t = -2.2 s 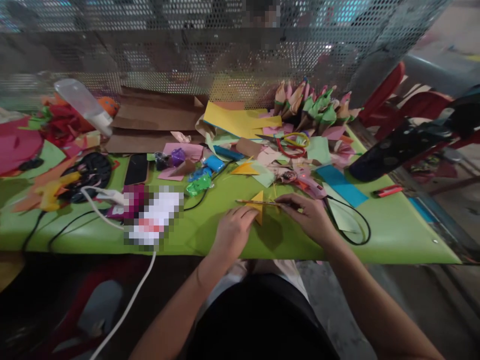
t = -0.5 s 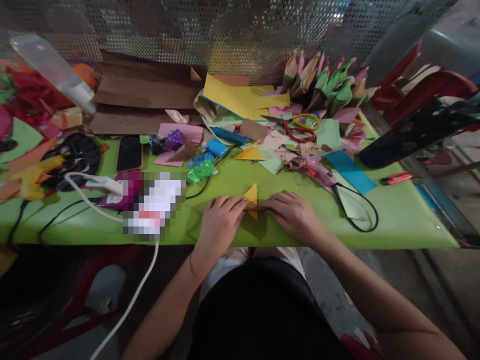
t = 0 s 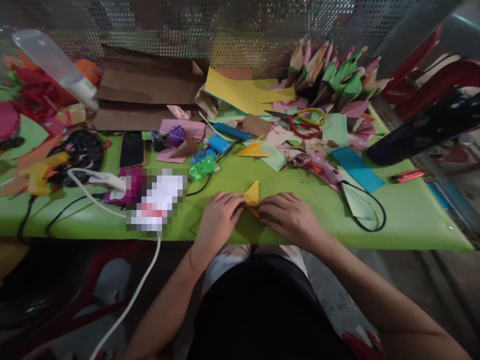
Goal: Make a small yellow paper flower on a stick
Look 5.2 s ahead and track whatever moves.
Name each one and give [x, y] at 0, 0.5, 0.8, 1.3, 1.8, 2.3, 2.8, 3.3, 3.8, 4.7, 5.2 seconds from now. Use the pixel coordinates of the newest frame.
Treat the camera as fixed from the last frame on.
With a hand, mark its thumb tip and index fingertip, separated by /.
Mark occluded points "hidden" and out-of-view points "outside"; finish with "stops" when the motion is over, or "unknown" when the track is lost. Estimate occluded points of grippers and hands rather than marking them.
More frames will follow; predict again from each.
left hand: [242, 208]/[247, 204] [237, 209]/[247, 202] [243, 214]/[255, 203] [247, 208]/[253, 209] [248, 207]/[253, 207] [246, 209]/[254, 205] [245, 211]/[254, 207] [247, 210]/[255, 205] [247, 209]/[255, 207] [249, 210]/[255, 201] [249, 210]/[254, 194]
right hand: [260, 218]/[257, 214] [262, 215]/[255, 219] [262, 210]/[257, 212] [262, 203]/[260, 207] [264, 208]/[256, 205] [264, 206]/[258, 206] [265, 207]/[260, 209] [265, 208]/[259, 208] [264, 205]/[259, 209] [268, 217]/[253, 207] [266, 213]/[256, 204]

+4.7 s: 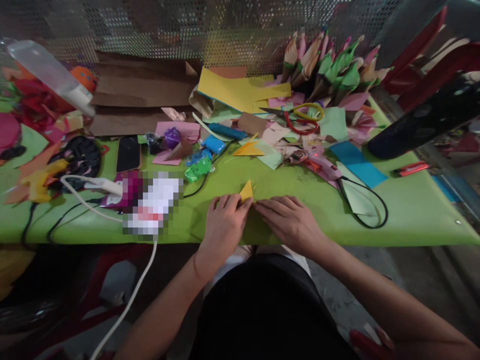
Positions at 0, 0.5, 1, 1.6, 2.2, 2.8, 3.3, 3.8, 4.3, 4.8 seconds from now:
folded yellow paper triangle: [247, 191] [248, 192] [246, 192] [247, 189] [248, 187] [247, 187] [248, 186] [249, 184] [248, 181] hidden
left hand: [246, 210]/[252, 201] [245, 210]/[250, 194] [245, 220]/[252, 204] [245, 213]/[251, 197] [245, 208]/[250, 192] [244, 216]/[251, 197] [245, 210]/[250, 192] [244, 202]/[251, 184] [244, 192]/[249, 176] [245, 193]/[249, 177]
right hand: [265, 217]/[249, 207] [263, 213]/[253, 204] [262, 212]/[252, 202] [263, 212]/[253, 200] [259, 209]/[251, 196] [259, 207]/[250, 193] [261, 205]/[252, 192] [256, 201]/[250, 187] [253, 194]/[249, 179] [252, 195]/[249, 179]

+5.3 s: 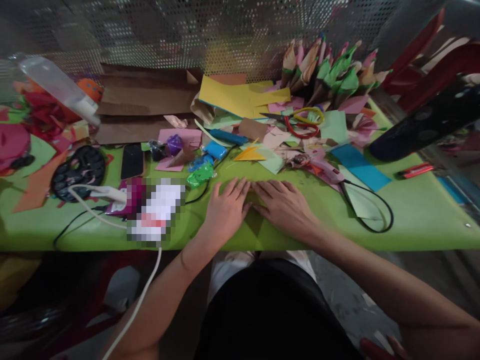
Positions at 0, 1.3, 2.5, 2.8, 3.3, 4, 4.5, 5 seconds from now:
folded yellow paper triangle: hidden [251, 186] [261, 185] [259, 185] [259, 184] [260, 182] [266, 188] [267, 188]
thin wooden stick: hidden [262, 185] hidden hidden hidden hidden [252, 174] [252, 174]
left hand: [249, 201]/[251, 184] [240, 190]/[246, 189] [251, 170]/[253, 150] [253, 175]/[257, 173] [260, 184]/[250, 182] [257, 189]/[247, 186] [258, 189]/[247, 188] [260, 189]/[254, 188]
right hand: [254, 203]/[251, 186] [274, 186]/[266, 186] [266, 196]/[268, 194] [270, 193]/[267, 192] [271, 190]/[269, 185] [277, 182]/[273, 175] [276, 183]/[272, 182] [273, 184]/[273, 186]

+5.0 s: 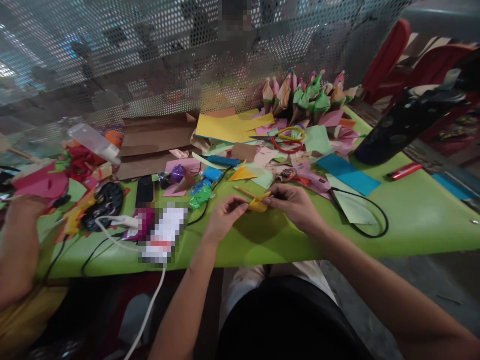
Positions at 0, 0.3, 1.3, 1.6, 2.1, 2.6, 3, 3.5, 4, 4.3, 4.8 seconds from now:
folded yellow paper triangle: [258, 204] [259, 202] [259, 201] [256, 198] [261, 196] [255, 199] [260, 194] [259, 194] [260, 196] [261, 196] [226, 175]
left hand: [250, 206]/[248, 205] [252, 205]/[251, 205] [255, 207]/[252, 207] [253, 204]/[249, 206] [245, 199]/[248, 195] [249, 203]/[250, 202] [258, 209]/[255, 203] [253, 207]/[253, 197] [252, 205]/[251, 207] [253, 206]/[252, 208] [221, 185]/[222, 185]
right hand: [259, 201]/[264, 201] [261, 199]/[264, 195] [261, 198]/[264, 199] [260, 198]/[265, 201] [260, 202]/[261, 201] [259, 204]/[260, 203] [262, 198]/[267, 199] [262, 197]/[268, 202] [261, 198]/[270, 202] [261, 198]/[271, 203] [264, 191]/[259, 182]

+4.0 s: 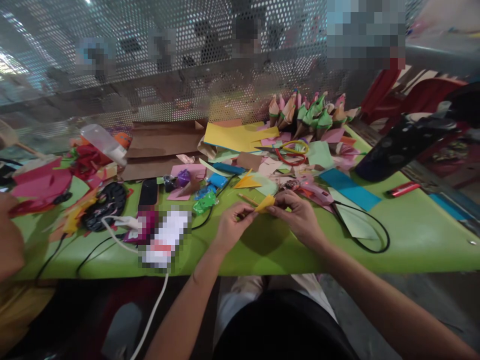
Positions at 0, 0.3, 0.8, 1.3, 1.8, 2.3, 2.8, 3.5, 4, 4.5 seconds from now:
folded yellow paper triangle: [265, 204] [266, 205] [232, 181] [215, 182] stops
folded yellow paper triangle: [247, 182] [247, 182] [247, 182] [248, 185] [241, 187] [242, 190] [242, 204] [246, 209] stops
thin wooden stick: [251, 202] [251, 202] [251, 202] [251, 202] [251, 202] [251, 202] [251, 202] [264, 205] [255, 210] [248, 217]
left hand: [257, 213]/[256, 215] [258, 214]/[256, 216] [227, 191]/[227, 191] [219, 190]/[218, 177] [240, 194]/[239, 193] [242, 196]/[239, 195] [240, 202]/[238, 194] [244, 220]/[246, 208] [245, 216]/[246, 216] [244, 218]/[244, 221]
right hand: [266, 207]/[274, 211] [267, 207]/[275, 212] [270, 200]/[264, 190] [255, 177]/[247, 178] [252, 184]/[240, 182] [247, 184]/[250, 175] [245, 192]/[246, 186] [274, 207]/[266, 204] [266, 212]/[258, 209] [264, 219]/[254, 218]

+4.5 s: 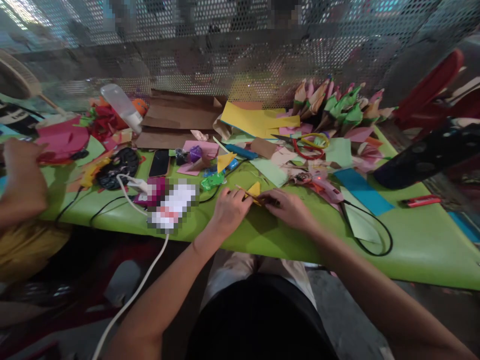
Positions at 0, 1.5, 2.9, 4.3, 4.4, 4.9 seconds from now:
left hand: [248, 200]/[247, 203] [248, 204]/[248, 208] [246, 218]/[256, 206] [255, 215]/[258, 201] [255, 214]/[258, 200] [252, 210]/[259, 196]

